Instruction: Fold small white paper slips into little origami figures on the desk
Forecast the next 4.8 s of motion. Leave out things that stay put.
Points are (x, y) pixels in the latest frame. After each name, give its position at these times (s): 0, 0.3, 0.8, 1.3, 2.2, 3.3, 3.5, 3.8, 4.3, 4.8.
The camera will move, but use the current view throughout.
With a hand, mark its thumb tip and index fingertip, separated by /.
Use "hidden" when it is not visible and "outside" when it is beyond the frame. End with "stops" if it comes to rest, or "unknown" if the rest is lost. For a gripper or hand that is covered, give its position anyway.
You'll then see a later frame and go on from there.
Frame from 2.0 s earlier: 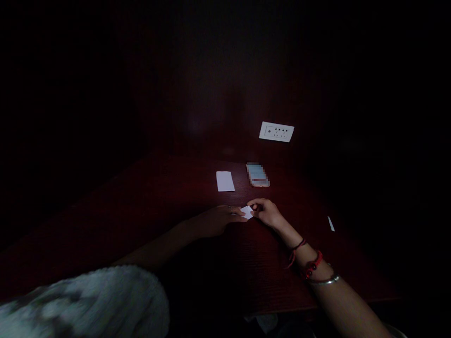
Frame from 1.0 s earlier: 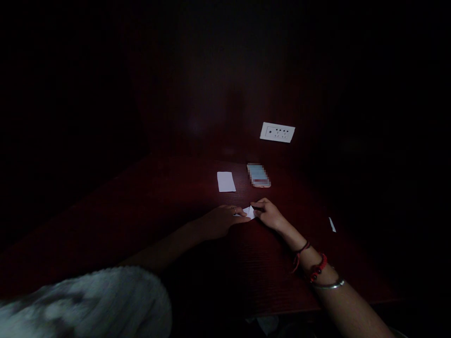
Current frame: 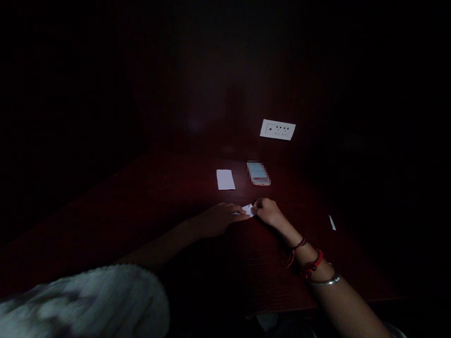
left hand: (231, 222)/(253, 218) (231, 221)/(253, 219) (232, 222)/(252, 219) (232, 222)/(252, 219) (231, 222)/(252, 219) (230, 218)/(249, 217) (231, 216)/(245, 213) (226, 217)/(247, 214) (236, 223)/(248, 217) (235, 222)/(246, 218)
right hand: (254, 209)/(253, 211) (255, 209)/(253, 211) (254, 209)/(254, 211) (253, 209)/(250, 206) (259, 213)/(248, 208) (254, 213)/(249, 210) (253, 214)/(252, 212) (251, 212)/(249, 202) (252, 202)/(249, 198) (256, 195)/(254, 191)

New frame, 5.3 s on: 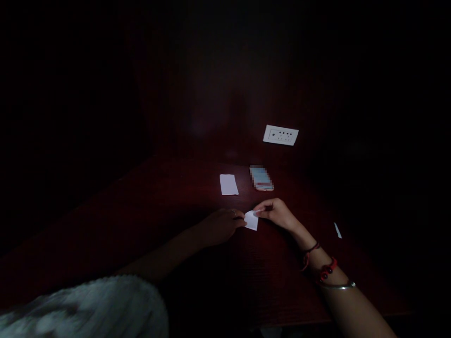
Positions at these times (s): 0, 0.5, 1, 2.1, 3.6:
left hand: (236, 228)/(249, 225) (244, 231)/(247, 227) (246, 229)/(247, 226) (245, 230)/(248, 225) (241, 225)/(246, 223)
right hand: (257, 214)/(254, 211) (257, 222)/(252, 223) (258, 230)/(250, 230) (251, 227)/(248, 225) (254, 227)/(247, 223)

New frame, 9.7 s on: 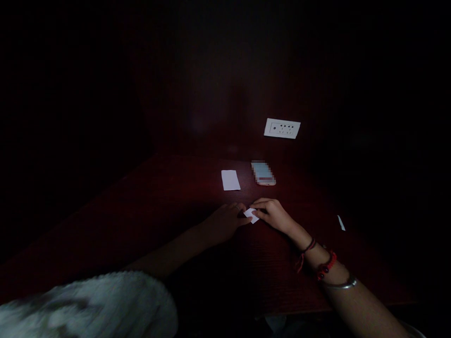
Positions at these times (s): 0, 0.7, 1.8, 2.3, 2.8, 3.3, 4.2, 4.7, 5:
left hand: (245, 225)/(253, 221) (238, 225)/(254, 221) (239, 224)/(253, 220) (240, 223)/(253, 222) (238, 223)/(252, 221) (241, 217)/(253, 214) (240, 218)/(254, 213) (247, 218)/(245, 212) (246, 216)/(245, 212)
right hand: (254, 212)/(248, 209) (254, 211)/(251, 213) (258, 213)/(255, 213) (263, 219)/(256, 216) (263, 218)/(263, 220) (259, 221)/(252, 212) (263, 218)/(258, 212) (259, 217)/(256, 213) (257, 211)/(257, 212)

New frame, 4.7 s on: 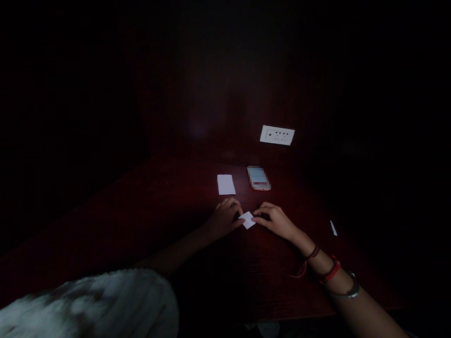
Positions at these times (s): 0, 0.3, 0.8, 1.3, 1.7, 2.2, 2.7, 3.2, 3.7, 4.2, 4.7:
folded white paper slip: (247, 220) (249, 221) (245, 218) (242, 223) (241, 222) (237, 223) (237, 222) (237, 207) (241, 211) stops
left hand: (244, 221)/(242, 215) (243, 219)/(242, 215) (241, 212)/(242, 213) (238, 216)/(237, 215) (238, 216)/(238, 214) (235, 212)/(238, 214) (239, 219)/(236, 215) (237, 205)/(238, 201) (239, 207)/(241, 208) (237, 205)/(238, 208) (240, 209)/(242, 208)
right hand: (255, 220)/(252, 216) (253, 214)/(253, 216) (245, 210)/(244, 208) (246, 218)/(247, 217) (245, 218)/(245, 217) (244, 217)/(243, 217) (244, 219)/(244, 217) (246, 209)/(245, 210) (249, 208)/(247, 211) stops

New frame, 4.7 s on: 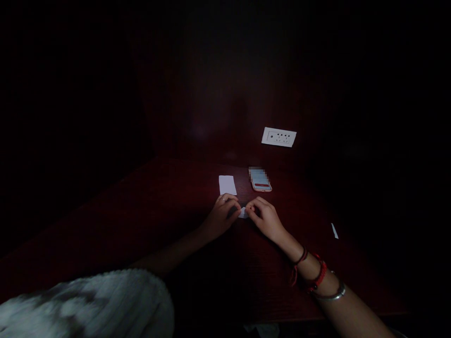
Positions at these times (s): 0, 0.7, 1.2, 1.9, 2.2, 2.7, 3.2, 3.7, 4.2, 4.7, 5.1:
left hand: (240, 211)/(242, 210) (229, 200)/(231, 202) (239, 207)/(241, 210) (238, 208)/(240, 210) (238, 210)/(238, 213) (237, 209)/(239, 211) (236, 211)/(237, 213) (233, 205)/(234, 208) (237, 220)/(246, 214) (239, 220)/(238, 220) (239, 222)/(238, 219)
right hand: (250, 210)/(247, 213) (259, 210)/(256, 212) (250, 211)/(248, 215) (253, 209)/(250, 201) (251, 212)/(246, 200) (255, 207)/(247, 200) (256, 210)/(250, 207) (256, 208)/(253, 208) (253, 213)/(250, 215) (258, 212)/(251, 211) (258, 213)/(256, 216)

